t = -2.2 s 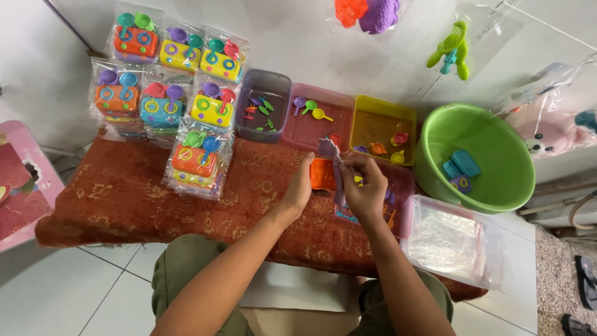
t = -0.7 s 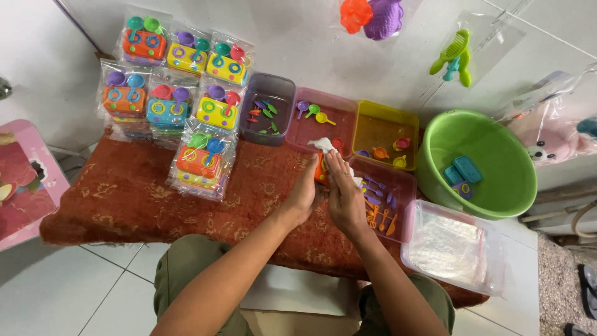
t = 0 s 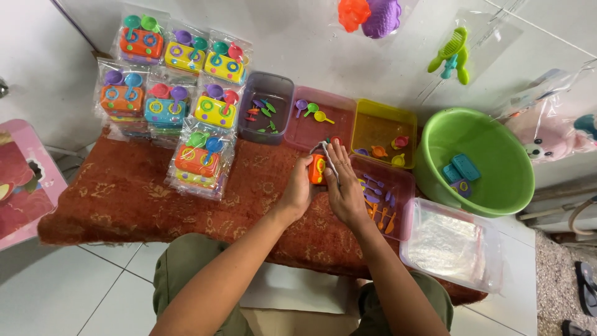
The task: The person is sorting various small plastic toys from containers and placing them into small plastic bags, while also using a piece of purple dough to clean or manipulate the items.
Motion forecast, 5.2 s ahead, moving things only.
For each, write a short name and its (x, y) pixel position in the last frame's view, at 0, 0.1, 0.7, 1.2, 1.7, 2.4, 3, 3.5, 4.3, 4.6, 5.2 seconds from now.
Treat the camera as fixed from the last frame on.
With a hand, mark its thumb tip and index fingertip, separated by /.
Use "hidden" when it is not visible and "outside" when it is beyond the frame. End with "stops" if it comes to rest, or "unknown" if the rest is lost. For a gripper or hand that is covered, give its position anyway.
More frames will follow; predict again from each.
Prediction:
orange toy stove: (317, 169) (310, 165) (307, 159) (309, 166) (312, 169) (318, 172) stops
purple and white cloth: (329, 162) (321, 157) (317, 159) (325, 162) (326, 161) (351, 178) (317, 162) (321, 151) (323, 151) (327, 151) (328, 156)
left hand: (311, 147)/(328, 154) (305, 145)/(320, 150) (296, 137)/(305, 142) (299, 152)/(330, 162) (307, 139)/(312, 145) (301, 146)/(328, 149) (305, 130)/(322, 145) (311, 143)/(324, 144) (313, 151)/(321, 152) (310, 151)/(321, 153) (313, 142)/(331, 168)
right hand: (325, 170)/(327, 144) (318, 177)/(317, 151) (311, 187)/(305, 160) (318, 181)/(311, 158) (318, 183)/(315, 156) (377, 156)/(364, 178) (313, 191)/(307, 169) (323, 177)/(322, 154) (325, 173)/(323, 148) (326, 176)/(328, 153) (327, 176)/(329, 153)

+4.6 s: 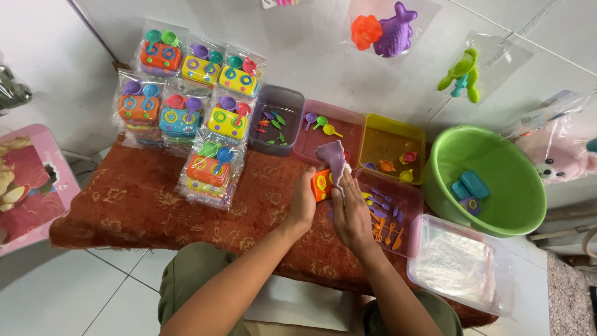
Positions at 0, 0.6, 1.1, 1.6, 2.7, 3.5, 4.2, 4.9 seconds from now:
orange toy stove: (321, 185) (325, 184) (323, 186) hidden (311, 177) (318, 177) (309, 173) (296, 171)
purple and white cloth: (335, 166) (336, 171) (330, 178) (317, 178) (327, 167) (332, 169) (327, 173) (311, 177)
left hand: (318, 165)/(329, 167) (322, 157)/(339, 183) (318, 155)/(321, 159) (289, 153)/(312, 160) (299, 155)/(317, 163) (312, 158)/(318, 169) (299, 155)/(305, 160) (287, 154)/(302, 160)
right hand: (334, 190)/(336, 168) (335, 191)/(337, 168) (330, 195)/(328, 171) (316, 204)/(309, 183) (325, 194)/(323, 171) (338, 193)/(332, 174) (325, 196)/(322, 172) (303, 213)/(301, 186)

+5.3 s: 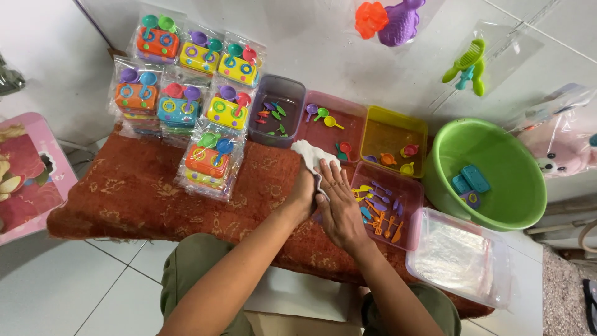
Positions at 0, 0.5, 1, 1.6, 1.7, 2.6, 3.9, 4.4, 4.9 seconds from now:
orange toy stove: hidden hidden hidden (327, 182) (330, 178) (322, 177) (346, 173) (337, 175) (343, 174)
purple and white cloth: (314, 163) (325, 162) (325, 170) (333, 172) (339, 171) (336, 165) (340, 196) (348, 189) (340, 196)
left hand: (308, 143)/(329, 149) (323, 155)/(330, 158) (313, 152)/(335, 171) (331, 147)/(350, 175) (325, 155)/(340, 183) (314, 147)/(327, 154) (347, 165)/(354, 178) (341, 147)/(342, 158) (336, 169)/(354, 182)
right hand: (318, 195)/(313, 168) (334, 190)/(328, 163) (326, 196)/(320, 167) (335, 186)/(331, 159) (344, 178)/(341, 152) (337, 184)/(337, 160) (342, 182)/(342, 197) (353, 174)/(342, 186) (341, 185)/(333, 196)

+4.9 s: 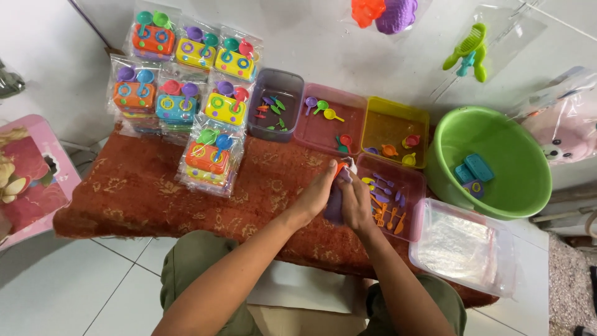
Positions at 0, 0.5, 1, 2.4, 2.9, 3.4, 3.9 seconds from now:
orange toy stove: (340, 169) (332, 165) (333, 170) (320, 198) stops
purple and white cloth: (338, 191) (349, 171) (356, 171) (385, 160) (363, 158) (342, 170) (308, 152)
left hand: (332, 164)/(352, 176) (332, 149)/(335, 158) (330, 154)/(335, 154) (385, 301)/(382, 302) (367, 231)/(368, 243) (322, 150)/(329, 152) (305, 140)/(304, 152)
right hand: (339, 180)/(331, 191) (336, 175)/(343, 186) (345, 173)/(350, 184) (387, 154)/(393, 165) (367, 157)/(370, 162) (358, 184)/(357, 178) (390, 157)/(389, 155)

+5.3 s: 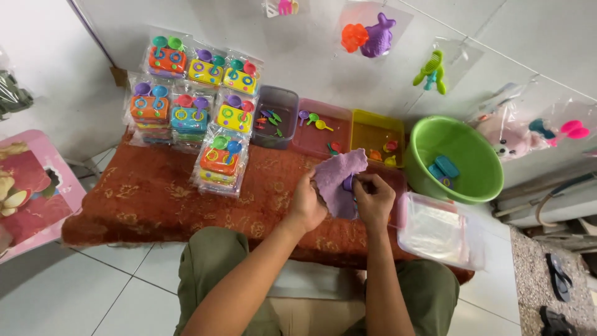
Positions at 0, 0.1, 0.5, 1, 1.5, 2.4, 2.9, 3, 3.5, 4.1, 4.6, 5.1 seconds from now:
purple and white cloth: (338, 181) (342, 194) (341, 237) (340, 265) (338, 280) (345, 285) (349, 287) (350, 287) (350, 289) (348, 285) (354, 293) (340, 282)
small purple toy cup: (349, 183) (351, 194) (345, 218) (336, 251) hidden hidden hidden hidden hidden hidden hidden hidden
left hand: (314, 160)/(327, 171) (318, 174)/(329, 184) (336, 226)/(337, 218) (327, 264)/(323, 242) (330, 281)/(330, 279) (345, 289)/(341, 282) (348, 291)/(348, 285) (347, 293)/(345, 281) (344, 293)/(340, 279) (348, 297)/(340, 274) (351, 302)/(347, 288) (333, 286)/(337, 275)
right hand: (355, 183)/(357, 178) (356, 193)/(359, 188) (351, 224)/(351, 223) (343, 271)/(345, 268) (341, 288)/(339, 301) (345, 295)/(346, 300) (350, 291)/(348, 292) (351, 291)/(349, 287) (355, 290)/(351, 282) (356, 294)/(348, 284) (362, 286)/(351, 288) (350, 290)/(339, 296)

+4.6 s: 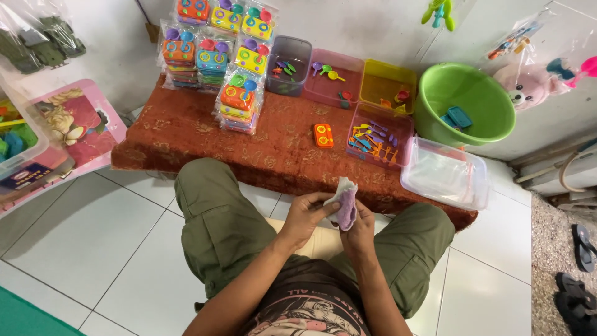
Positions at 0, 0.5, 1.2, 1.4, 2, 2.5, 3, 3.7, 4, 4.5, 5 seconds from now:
purple and white cloth: (343, 203) (331, 193) (329, 189) (333, 196) (326, 195) (331, 193) (322, 201) (321, 221) (317, 226) (311, 197) (305, 193)
small purple toy cup: hidden hidden hidden (326, 203) (319, 188) (324, 190) (316, 205) hidden hidden hidden hidden
left hand: (339, 207)/(337, 198) (323, 193)/(328, 186) (316, 194)/(314, 178) (319, 186)/(326, 185) (321, 195)/(325, 185) (325, 198)/(326, 178) (317, 192)/(316, 211) (320, 195)/(321, 191) (320, 193)/(325, 189) (313, 187)/(307, 202) (303, 189)/(310, 192)
right hand: (352, 200)/(341, 202) (340, 201)/(330, 207) (336, 199)/(334, 202) (336, 202)/(334, 208) (327, 203)/(322, 195) (321, 217)/(321, 200) (327, 210)/(320, 209) (319, 211)/(318, 202) (319, 211)/(324, 206) (319, 213)/(308, 200) (320, 212)/(307, 199)

